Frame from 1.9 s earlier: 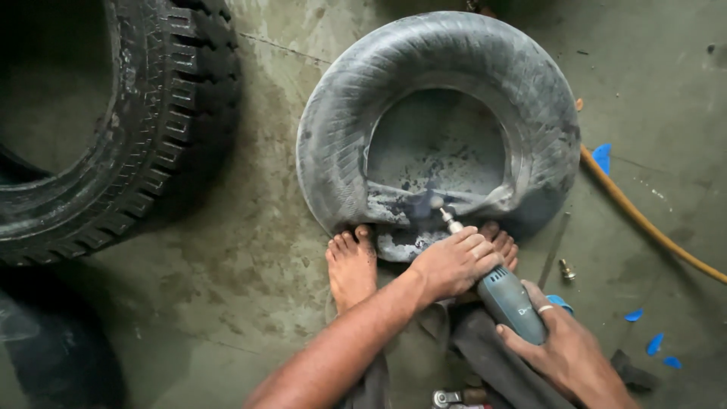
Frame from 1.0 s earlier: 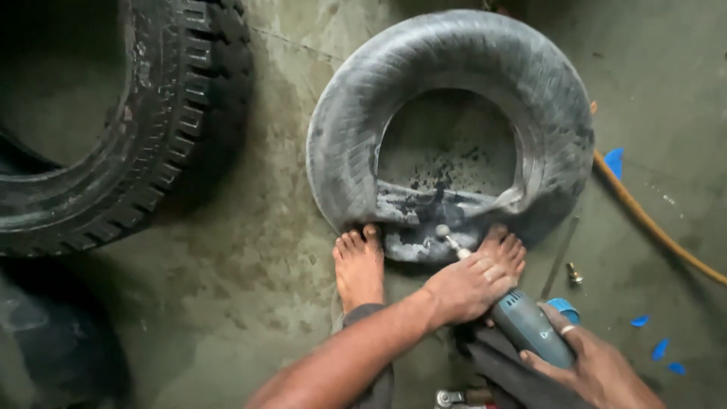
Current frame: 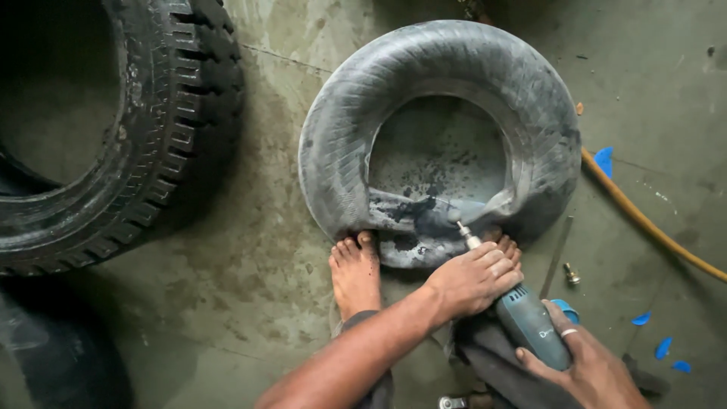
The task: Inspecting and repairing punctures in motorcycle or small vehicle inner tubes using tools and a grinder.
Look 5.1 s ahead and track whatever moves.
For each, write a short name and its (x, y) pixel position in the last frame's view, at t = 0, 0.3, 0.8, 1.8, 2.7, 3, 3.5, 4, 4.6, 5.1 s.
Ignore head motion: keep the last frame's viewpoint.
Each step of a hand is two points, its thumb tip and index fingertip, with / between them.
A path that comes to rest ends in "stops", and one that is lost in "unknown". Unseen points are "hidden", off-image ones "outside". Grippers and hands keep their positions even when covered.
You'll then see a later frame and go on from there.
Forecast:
blue-grey electric die grinder: (515, 301) (503, 304) (509, 310) (515, 308) (497, 289) (503, 288) (493, 298) (499, 292) (512, 304) (508, 299)
left hand: (504, 288)/(517, 272) (489, 292)/(505, 273) (490, 287)/(516, 263) (498, 295)/(509, 274) (486, 277)/(497, 264) (487, 285)/(503, 261) (476, 291)/(484, 277) (483, 291)/(498, 273) (490, 290)/(517, 266) (499, 288)/(512, 266)
right hand: (522, 355)/(550, 302) (521, 359)/(537, 297) (526, 363)/(538, 304) (532, 359)/(546, 303) (503, 333)/(530, 281) (507, 333)/(535, 285) (506, 350)/(525, 294) (507, 338)/(527, 287) (520, 354)/(542, 303) (514, 346)/(537, 295)

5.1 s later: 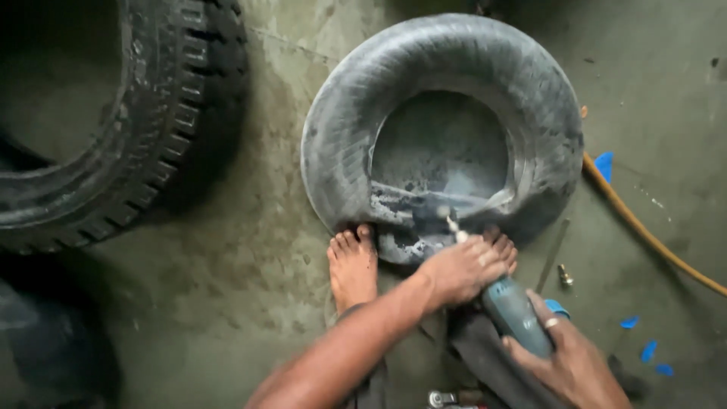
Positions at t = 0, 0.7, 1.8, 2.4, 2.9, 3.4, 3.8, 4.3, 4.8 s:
blue-grey electric die grinder: (502, 293) (493, 287) (508, 293) (495, 284) (533, 283) (535, 254) (462, 216) (460, 230) (487, 243)
left hand: (493, 282)/(506, 262) (476, 279)/(483, 267) (489, 287)/(512, 259) (475, 285)/(486, 268) (518, 298)/(553, 277) (583, 312)/(562, 256) (505, 243)/(500, 219) (492, 267)/(490, 207) (527, 302)/(521, 226)
right hand: (506, 340)/(530, 290) (498, 335)/(516, 277) (518, 343)/(540, 290) (503, 337)/(527, 284) (538, 346)/(569, 294) (547, 342)/(589, 284) (548, 333)/(596, 296) (540, 338)/(584, 295) (562, 340)/(653, 290)

